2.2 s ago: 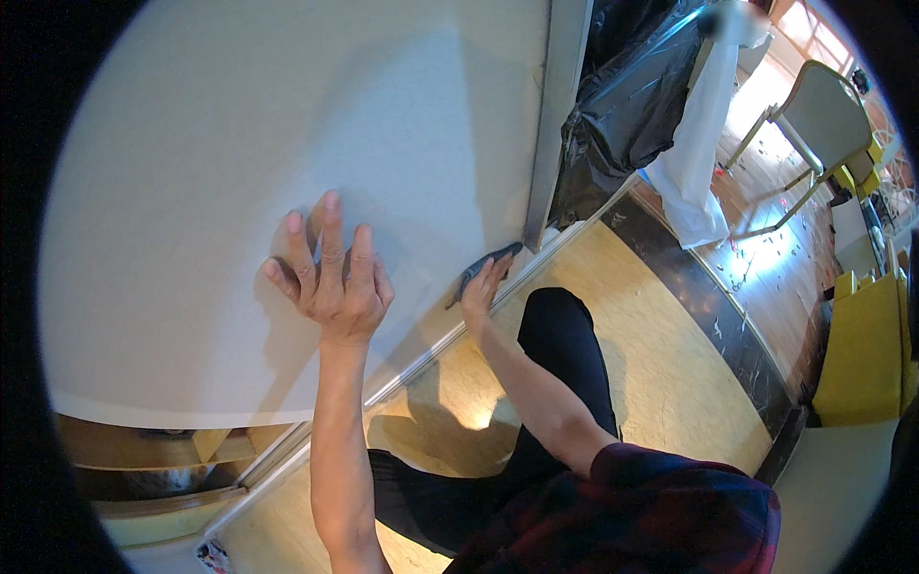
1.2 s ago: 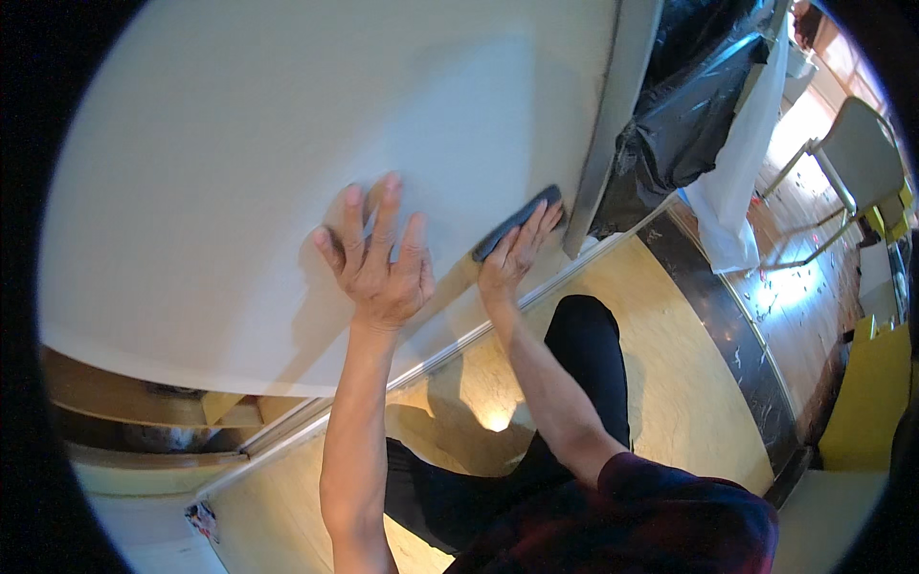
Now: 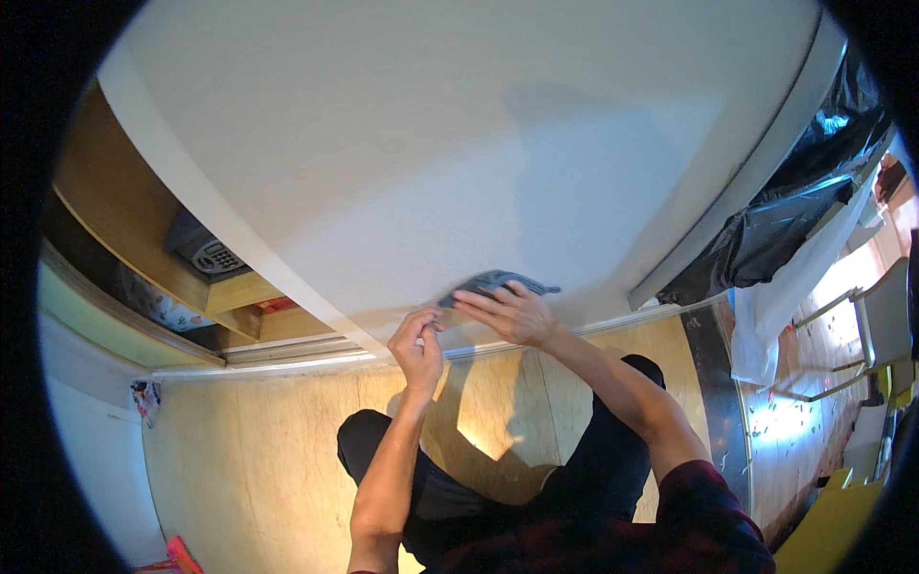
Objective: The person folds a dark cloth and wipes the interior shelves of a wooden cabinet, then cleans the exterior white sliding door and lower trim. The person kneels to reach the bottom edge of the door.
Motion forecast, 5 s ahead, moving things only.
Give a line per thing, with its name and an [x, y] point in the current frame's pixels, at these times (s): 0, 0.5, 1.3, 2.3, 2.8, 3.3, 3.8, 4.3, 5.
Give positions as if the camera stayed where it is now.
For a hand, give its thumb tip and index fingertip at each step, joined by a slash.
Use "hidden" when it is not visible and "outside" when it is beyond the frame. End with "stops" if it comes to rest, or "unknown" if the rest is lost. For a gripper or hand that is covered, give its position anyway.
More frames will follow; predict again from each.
dark blue-gray cloth: [495, 286] [435, 253] [382, 292] [384, 326] [440, 313] [405, 337] [461, 342] [449, 339] [497, 315]
left hand: [427, 325]/[437, 316] [422, 329]/[427, 320] [412, 339]/[404, 339] [334, 360]/[330, 354] [363, 348]/[357, 342] [331, 358]/[326, 353] [349, 354]/[343, 347] [361, 351]/[355, 344] [409, 340]/[409, 335]
right hand: [492, 311]/[461, 300] [428, 290]/[398, 269] [388, 320]/[350, 304] [385, 349]/[354, 341] [437, 335]/[406, 328] [406, 357]/[379, 350] [461, 359]/[439, 351] [448, 359]/[426, 352] [493, 338]/[462, 331]

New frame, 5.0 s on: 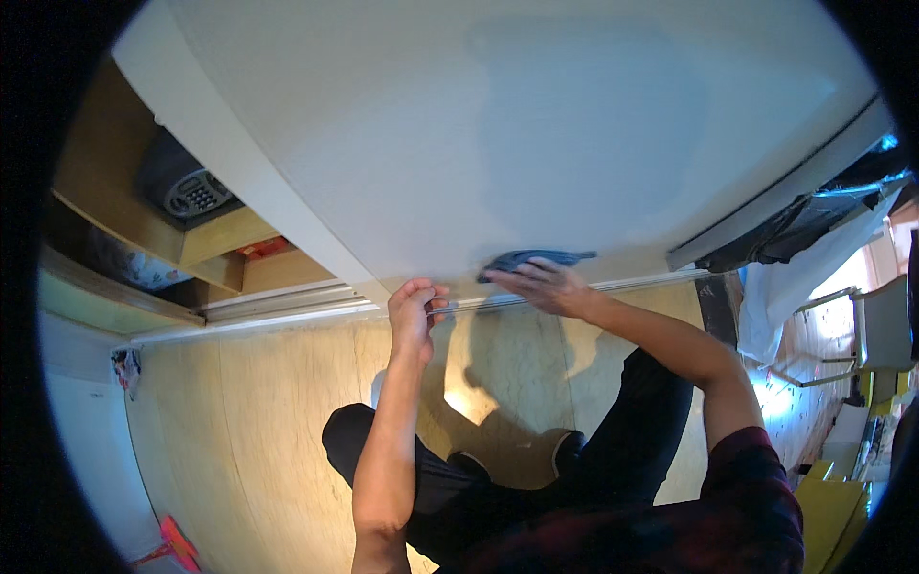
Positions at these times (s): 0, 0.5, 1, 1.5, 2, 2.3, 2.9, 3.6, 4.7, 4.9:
dark blue-gray cloth: [528, 263] [554, 233] [645, 241] [656, 275] [560, 275] [465, 282] [632, 255] [614, 292] [591, 287] [579, 287]
left hand: [426, 289]/[426, 282] [417, 281]/[408, 281] [504, 298]/[504, 286] [498, 302]/[490, 282] [492, 299]/[483, 277] [475, 285]/[465, 264] [463, 286]/[460, 271] [487, 303]/[483, 286] [529, 364]/[530, 345] [536, 383]/[537, 362]
right hand: [520, 289]/[487, 279] [530, 260]/[533, 233] [654, 240]/[674, 242] [645, 262]/[646, 260] [578, 278]/[576, 273] [492, 281]/[473, 271] [657, 258]/[650, 252] [631, 281]/[627, 274] [612, 273]/[602, 265] [598, 281]/[591, 275]

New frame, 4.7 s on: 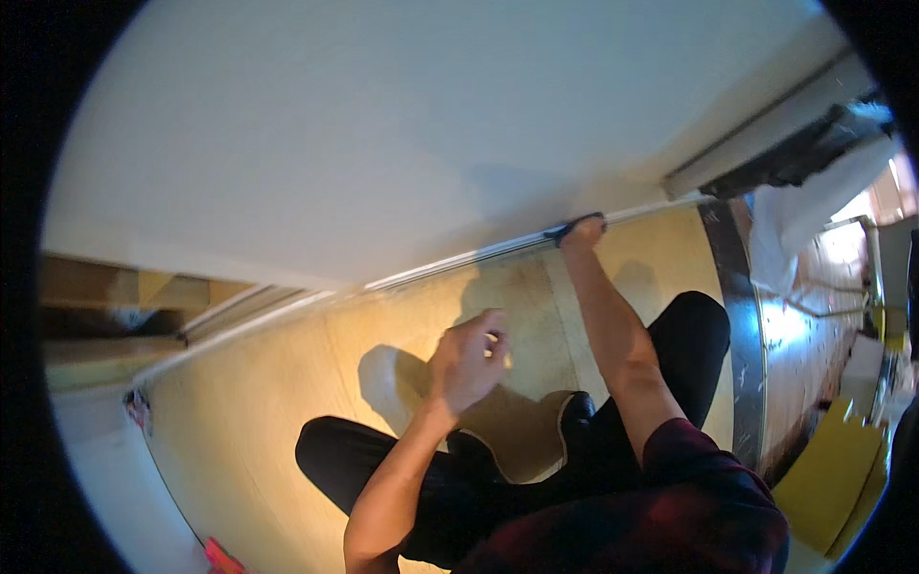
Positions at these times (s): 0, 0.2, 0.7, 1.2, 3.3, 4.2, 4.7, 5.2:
dark blue-gray cloth: [574, 225] [560, 228] [440, 264] [381, 287] [574, 264] [559, 233] [513, 235] [594, 218]
left hand: [503, 339]/[501, 315] [513, 361]/[511, 336] [465, 355]/[461, 331] [424, 346]/[417, 322] [391, 301]/[384, 283] [458, 308]/[456, 283] [504, 279]/[499, 259] [519, 282]/[518, 263]
right hand: [596, 207]/[584, 199] [581, 219]/[573, 212] [460, 272]/[451, 268] [394, 292]/[387, 289] [568, 260]/[575, 251] [572, 227]/[570, 231] [503, 240]/[521, 238] [571, 221]/[602, 218]

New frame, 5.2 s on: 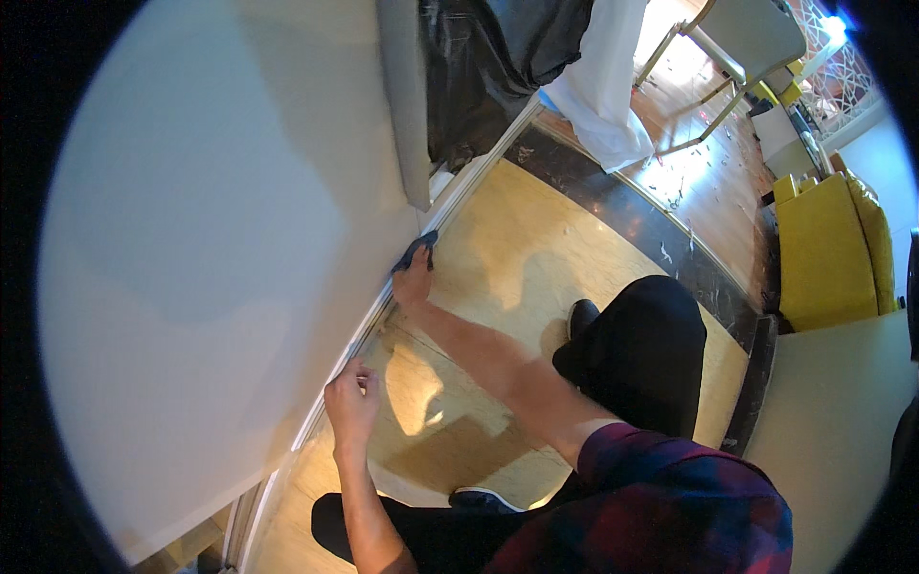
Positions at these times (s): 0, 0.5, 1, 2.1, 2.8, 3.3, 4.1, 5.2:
dark blue-gray cloth: [416, 250] [455, 197] [410, 226] [495, 119] [540, 84] [528, 101] [501, 123] [472, 167]
left hand: [371, 375]/[360, 360] [398, 323]/[393, 311] [378, 296]/[374, 287] [375, 255]/[379, 250] [480, 176]/[463, 148] [483, 186]/[478, 149] [458, 219]/[456, 196] [439, 246]/[446, 234]
right hand: [398, 269]/[424, 243] [448, 198]/[460, 189] [395, 232]/[410, 204] [460, 129]/[485, 111] [502, 76]/[535, 69] [514, 95]/[524, 96] [490, 119]/[504, 115] [445, 180]/[469, 157]

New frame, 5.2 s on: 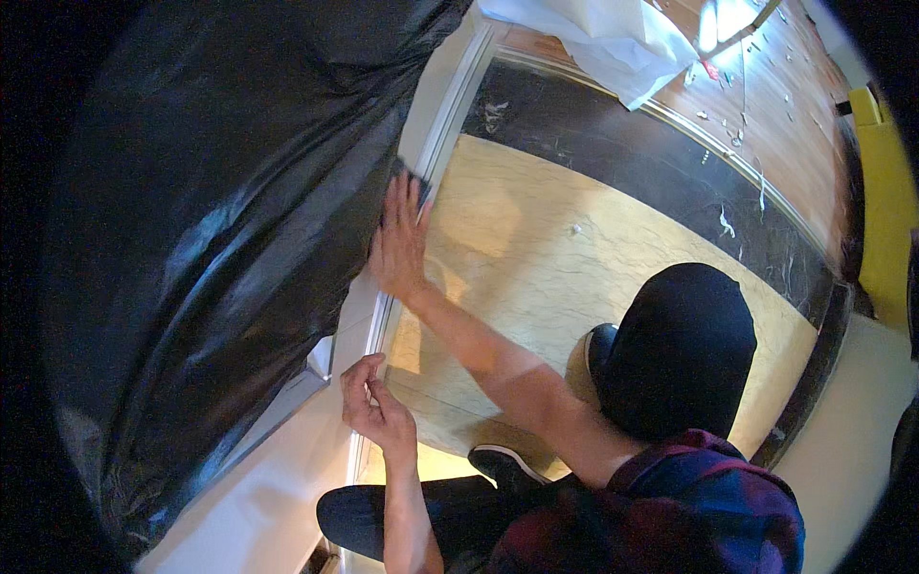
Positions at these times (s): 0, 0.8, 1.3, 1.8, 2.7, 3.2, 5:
dark blue-gray cloth: [408, 191] [406, 184] [406, 250] [418, 203] [428, 167] [404, 283] [459, 95]
left hand: [373, 378]/[376, 359] [389, 363]/[396, 342] [384, 348]/[390, 334] [376, 356]/[379, 338] [396, 287]/[385, 259] [404, 261]/[391, 236] [449, 220]/[438, 193]
right hand: [378, 228]/[398, 180] [383, 210]/[404, 173] [389, 269]/[405, 233] [402, 221]/[422, 187] [413, 170]/[442, 151] [378, 275]/[407, 246] [445, 91]/[473, 79]

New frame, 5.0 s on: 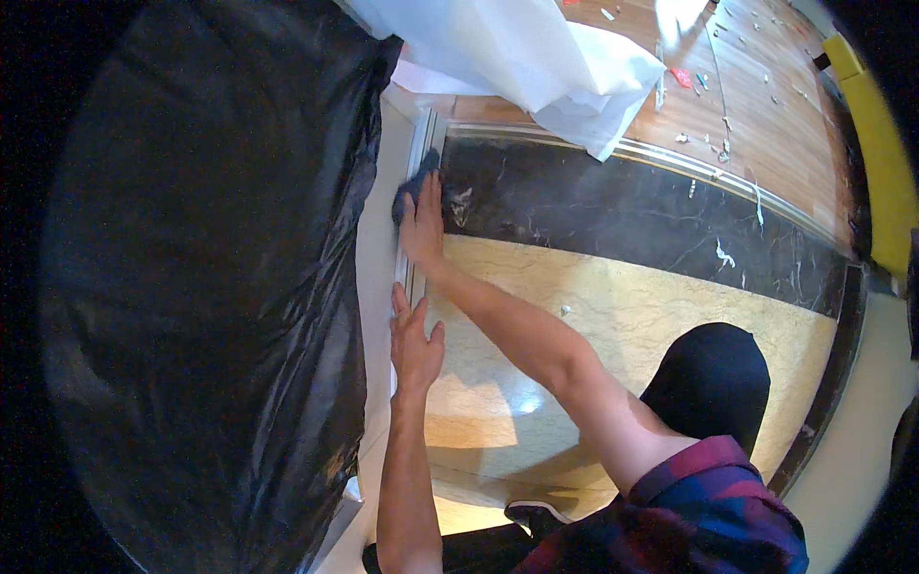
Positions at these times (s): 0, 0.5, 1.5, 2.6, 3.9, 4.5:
dark blue-gray cloth: [419, 189] [422, 189] [417, 206] [425, 222] [415, 415] [497, 562]
left hand: [438, 327]/[423, 300] [443, 327]/[433, 303] [436, 395]/[434, 373] [430, 485]/[428, 469] [385, 523]/[379, 505] outside
right hand: [404, 191]/[429, 166] [409, 192]/[430, 165] [406, 227]/[416, 191] [418, 229]/[429, 200] [407, 421]/[418, 400] [544, 537]/[500, 537]

